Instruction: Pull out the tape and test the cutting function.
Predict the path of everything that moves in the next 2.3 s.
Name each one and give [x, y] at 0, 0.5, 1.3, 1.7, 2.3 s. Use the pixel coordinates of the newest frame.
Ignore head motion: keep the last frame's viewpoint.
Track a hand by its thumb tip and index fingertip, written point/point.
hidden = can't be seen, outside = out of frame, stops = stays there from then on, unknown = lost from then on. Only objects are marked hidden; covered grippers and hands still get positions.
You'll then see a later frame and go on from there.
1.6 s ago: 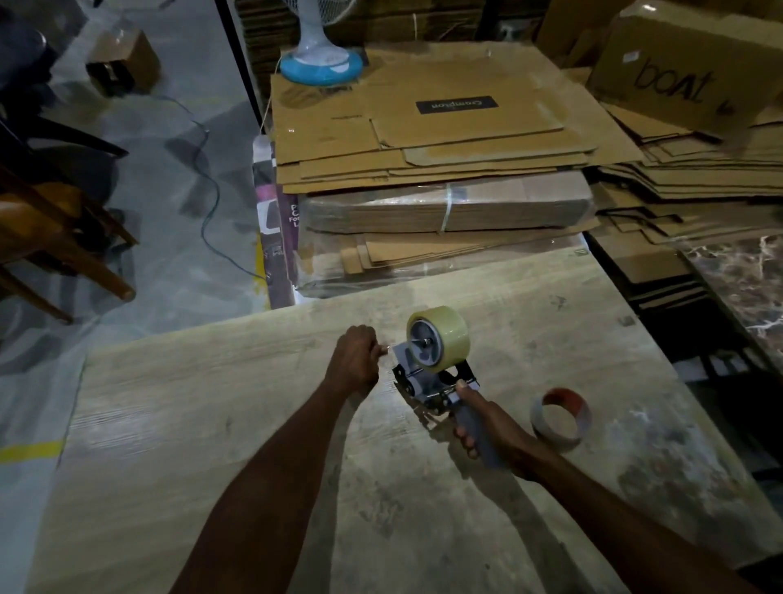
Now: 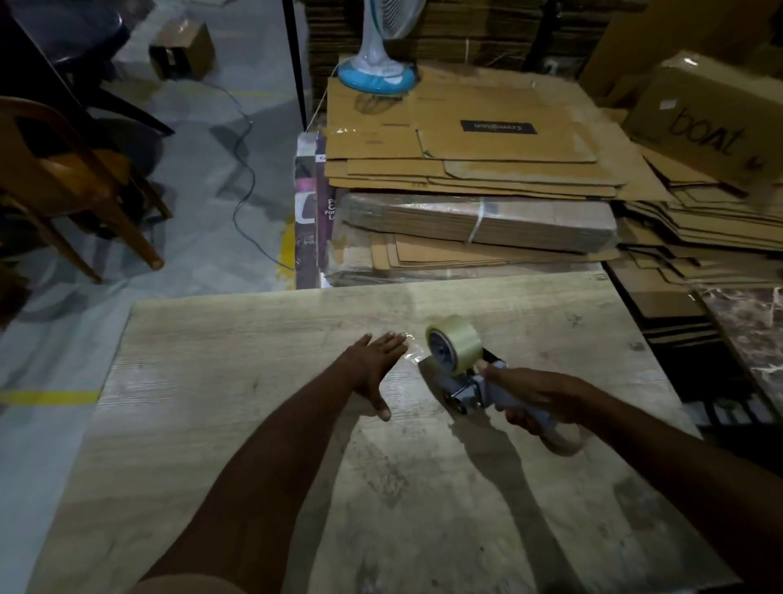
tape dispenser gun with clear tape roll: [467, 374] [465, 373] [542, 356] [534, 368] [503, 353]
left hand: [390, 416]/[405, 337] [389, 421]/[404, 338] [391, 418]/[392, 368] [404, 410]/[383, 360] [409, 412]/[358, 363]
right hand: [478, 361]/[495, 394] [466, 378]/[497, 396] [530, 371]/[528, 374] [526, 379]/[512, 388] [473, 376]/[472, 387]

